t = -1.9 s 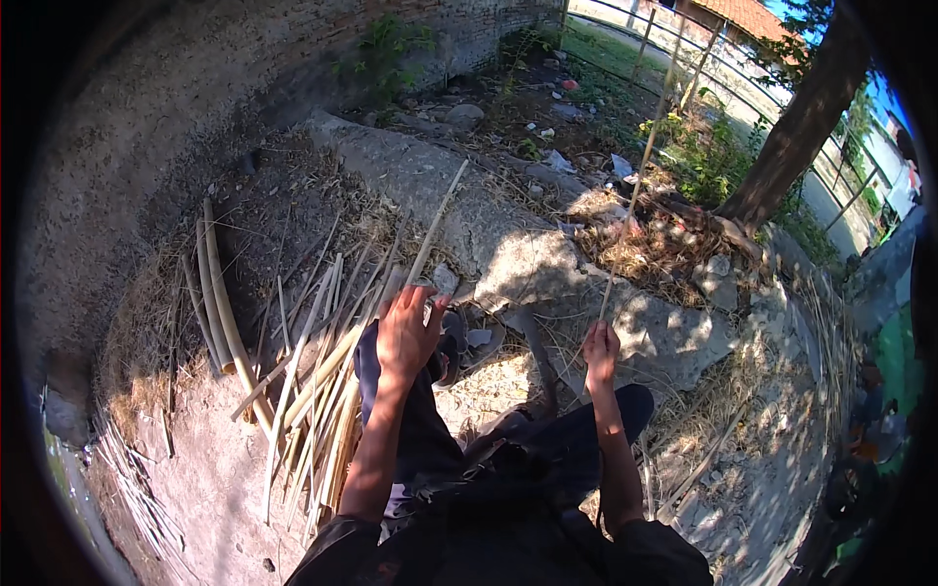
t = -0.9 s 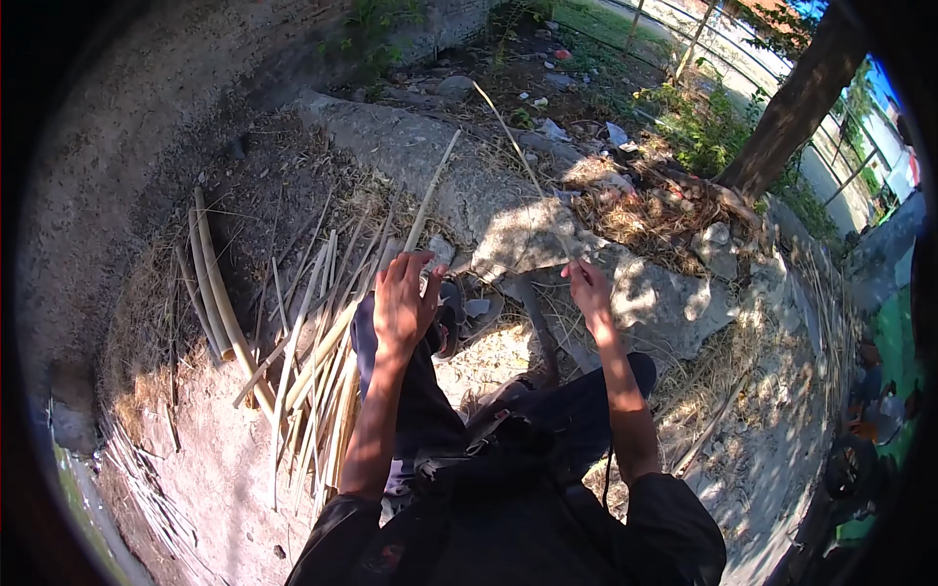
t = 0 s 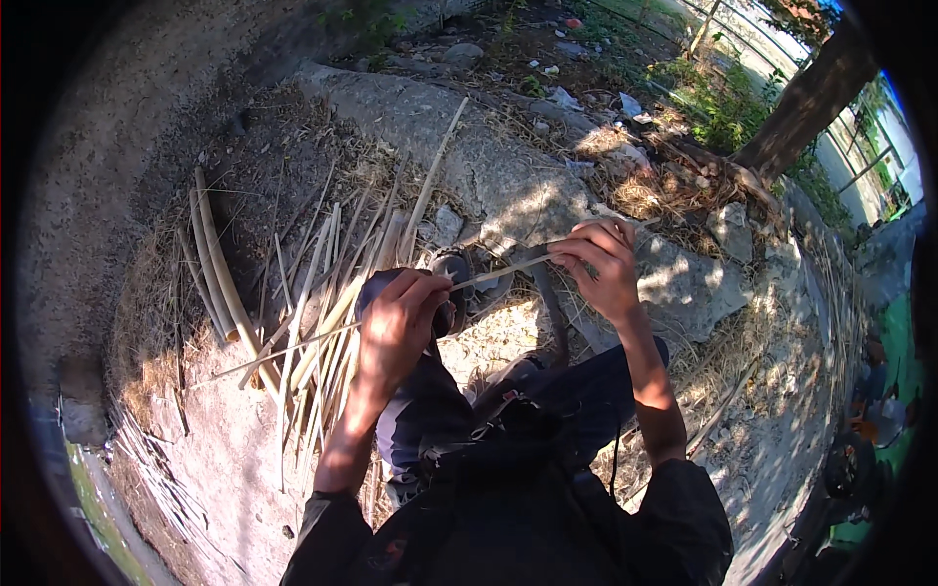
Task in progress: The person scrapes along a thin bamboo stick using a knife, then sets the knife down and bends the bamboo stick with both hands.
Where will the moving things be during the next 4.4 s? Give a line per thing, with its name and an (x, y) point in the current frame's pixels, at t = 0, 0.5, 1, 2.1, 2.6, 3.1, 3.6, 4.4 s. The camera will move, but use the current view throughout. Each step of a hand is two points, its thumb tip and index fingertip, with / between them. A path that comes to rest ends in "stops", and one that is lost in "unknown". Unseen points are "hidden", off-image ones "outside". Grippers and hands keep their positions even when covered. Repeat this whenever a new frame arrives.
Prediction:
thin bamboo stick: (418, 297) (467, 276) (458, 263) (436, 256) (470, 256) (478, 243) (489, 255) (484, 260)
machete with a dark handle: (555, 312) (555, 312) (542, 285) (523, 240) (481, 183) (413, 223) (422, 224) (425, 199)
left hand: (443, 292)/(444, 283) (447, 303)/(452, 302) (432, 293)/(451, 297) (422, 291)/(437, 296) (457, 290)/(464, 299) (460, 286)/(471, 288) (470, 292)/(474, 291) (469, 295)/(472, 289)
right hand: (557, 264)/(558, 252) (575, 326)/(584, 319) (552, 351)/(569, 344) (592, 302)/(594, 301) (576, 287)/(589, 261) (519, 301)/(527, 266) (510, 302)/(516, 278) (509, 277)/(512, 253)

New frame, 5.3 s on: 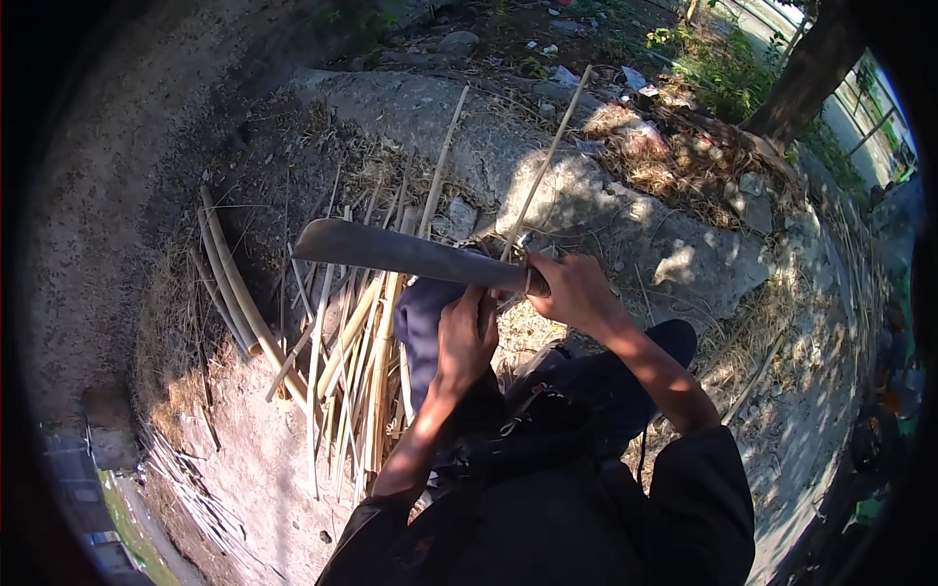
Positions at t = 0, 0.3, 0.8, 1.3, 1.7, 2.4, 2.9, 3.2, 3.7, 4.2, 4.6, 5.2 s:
thin bamboo stick: (506, 253) (493, 250) (498, 255) (501, 252) (503, 254) (500, 234) (502, 251) (491, 257) (496, 238) (460, 252) (476, 255) (472, 283)
machete with a dark handle: (428, 259) (427, 270) (429, 276) (439, 267) (442, 265) (454, 246) (479, 197) (463, 218) (443, 255) (462, 223) (470, 224) (460, 258)
left hand: (490, 292)/(495, 284) (479, 291)/(485, 289) (478, 297)/(485, 298) (485, 292)/(490, 295) (484, 291)/(491, 291) (480, 285)/(483, 292) (480, 330)/(464, 308) (456, 318)/(458, 329) (444, 324)/(442, 332) (419, 324)/(423, 330) (437, 330)/(439, 327) (438, 338)/(443, 344)
right hand: (529, 287)/(532, 265) (537, 295)/(535, 264) (533, 294)/(534, 268) (549, 287)/(544, 265) (552, 286)/(547, 261) (555, 277)/(553, 256) (567, 267)/(571, 239) (559, 273)/(563, 245) (558, 281)/(553, 247) (569, 265)/(566, 239) (579, 273)/(576, 246) (577, 289)/(571, 264)

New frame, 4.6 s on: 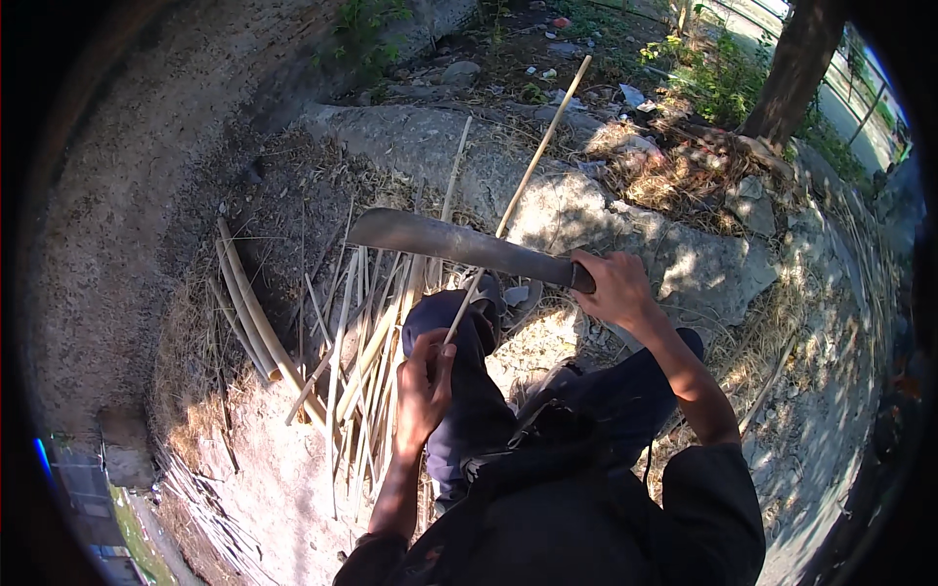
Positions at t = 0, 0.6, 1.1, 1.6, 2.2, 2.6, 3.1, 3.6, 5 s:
thin bamboo stick: (479, 275) (476, 301) (490, 283) (509, 287) (497, 291) (492, 288) (485, 292) (470, 305) (468, 325)
machete with a dark handle: (473, 248) (466, 279) (511, 214) (494, 254) (486, 258) (505, 232) (486, 258) (498, 244) (509, 249)
left hand: (446, 345)/(448, 343) (447, 353)/(451, 358) (443, 362)/(445, 365) (468, 366)/(477, 376) (460, 371)/(469, 383) (454, 371)/(460, 380) (446, 382)/(448, 378) (435, 399)/(440, 402) (433, 398)/(433, 394)
right hand: (577, 287)/(572, 262) (577, 303)/(570, 280) (590, 280)/(591, 259) (586, 296)/(586, 276) (582, 303)/(578, 279) (589, 288)/(589, 269) (579, 295)/(574, 273) (575, 285)/(573, 272) (566, 305)/(579, 286)

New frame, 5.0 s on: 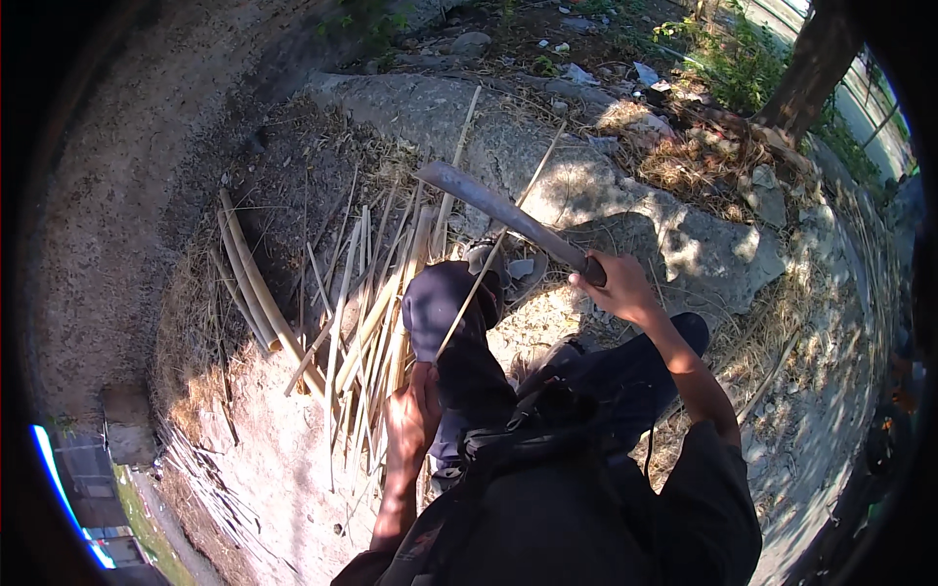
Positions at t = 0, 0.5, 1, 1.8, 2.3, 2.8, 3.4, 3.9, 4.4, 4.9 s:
thin bamboo stick: (471, 297) (460, 312) (461, 312) (465, 306) (483, 287) (496, 287) (478, 294) (489, 290) (479, 297) (504, 326)
machete with a dark handle: (516, 220) (472, 271) (473, 271) (456, 285) (443, 307) (456, 308) (467, 267) (458, 314) (532, 180) (631, 144)
left hand: (432, 372)/(432, 368) (433, 379)/(425, 376) (445, 364)/(434, 365) (451, 347)/(448, 347) (463, 334)/(477, 344) (473, 337)/(482, 342) (458, 349)/(463, 351) (463, 344)/(468, 346) (449, 371)/(453, 376) (444, 390)/(444, 387)
right hand: (573, 280)/(587, 262) (552, 311)/(557, 287) (543, 312)/(552, 286) (537, 317)/(547, 283) (540, 326)/(543, 306) (556, 322)/(550, 296) (562, 290)/(563, 276) (560, 313)/(554, 291) (580, 250)/(590, 244) (609, 236)/(612, 228)

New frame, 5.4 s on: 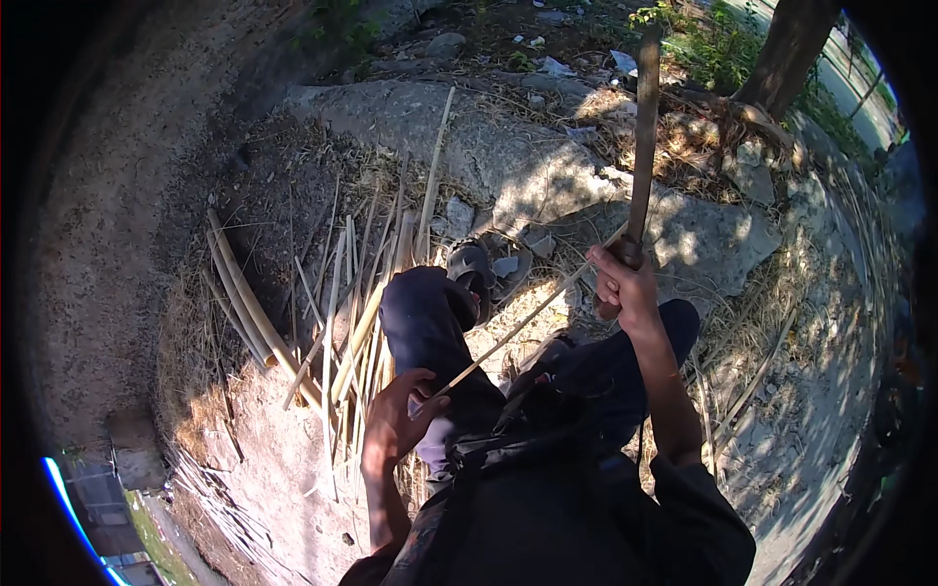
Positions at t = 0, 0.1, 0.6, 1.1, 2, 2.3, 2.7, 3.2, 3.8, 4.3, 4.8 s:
thin bamboo stick: (495, 347) (498, 342) (500, 314) (517, 289) (504, 298) (503, 300) (498, 294) (496, 296) (484, 310) (488, 321) (474, 332)
machete with a dark handle: (643, 161) (644, 160) (599, 150) (447, 291) (428, 310) (432, 313) (422, 301) (415, 295) (445, 248) (438, 290) (501, 207)
left hand: (444, 401)/(431, 376) (457, 388)/(438, 358) (490, 331)/(491, 334) (495, 324)/(499, 338) (490, 336)/(498, 333) (491, 338)/(495, 330) (484, 332)/(489, 331) (484, 329)/(485, 324) (477, 335)/(480, 340) (483, 344)/(482, 347) (467, 359)/(466, 363)
right hand: (595, 249)/(594, 259) (594, 246)/(591, 255) (581, 250)/(587, 260) (549, 325)/(554, 300) (535, 324)/(533, 306) (536, 331)/(535, 310) (529, 325)/(525, 299) (521, 329)/(518, 304) (533, 300)/(537, 276) (535, 317)/(533, 294) (565, 272)/(569, 256)

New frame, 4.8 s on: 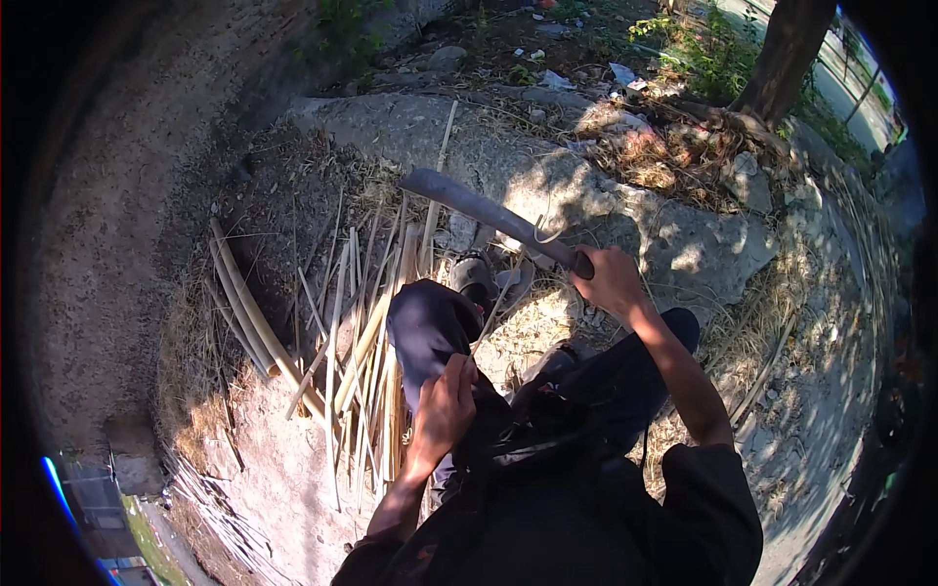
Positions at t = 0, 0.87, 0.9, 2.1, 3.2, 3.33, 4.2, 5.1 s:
thin bamboo stick: (478, 341) (400, 320) (402, 316) (417, 209) (594, 137) (754, 122) (561, 195) (426, 170)
machete with a dark handle: (503, 220) (591, 264) (599, 267) (529, 315) stops
left hand: (471, 368)/(470, 372) (403, 329)/(404, 329) (408, 315)/(409, 314) (490, 257)/(502, 247) (366, 367)/(372, 354) (367, 362)/(357, 343) (472, 265)/(485, 267) (505, 259)/(509, 250)
right hand: (565, 282)/(570, 267) (592, 297)/(602, 306) (590, 303)/(601, 312) (573, 296)/(571, 296) (625, 253)/(619, 265) (667, 232)/(657, 244) (597, 258)/(590, 273) (541, 296)/(535, 293)

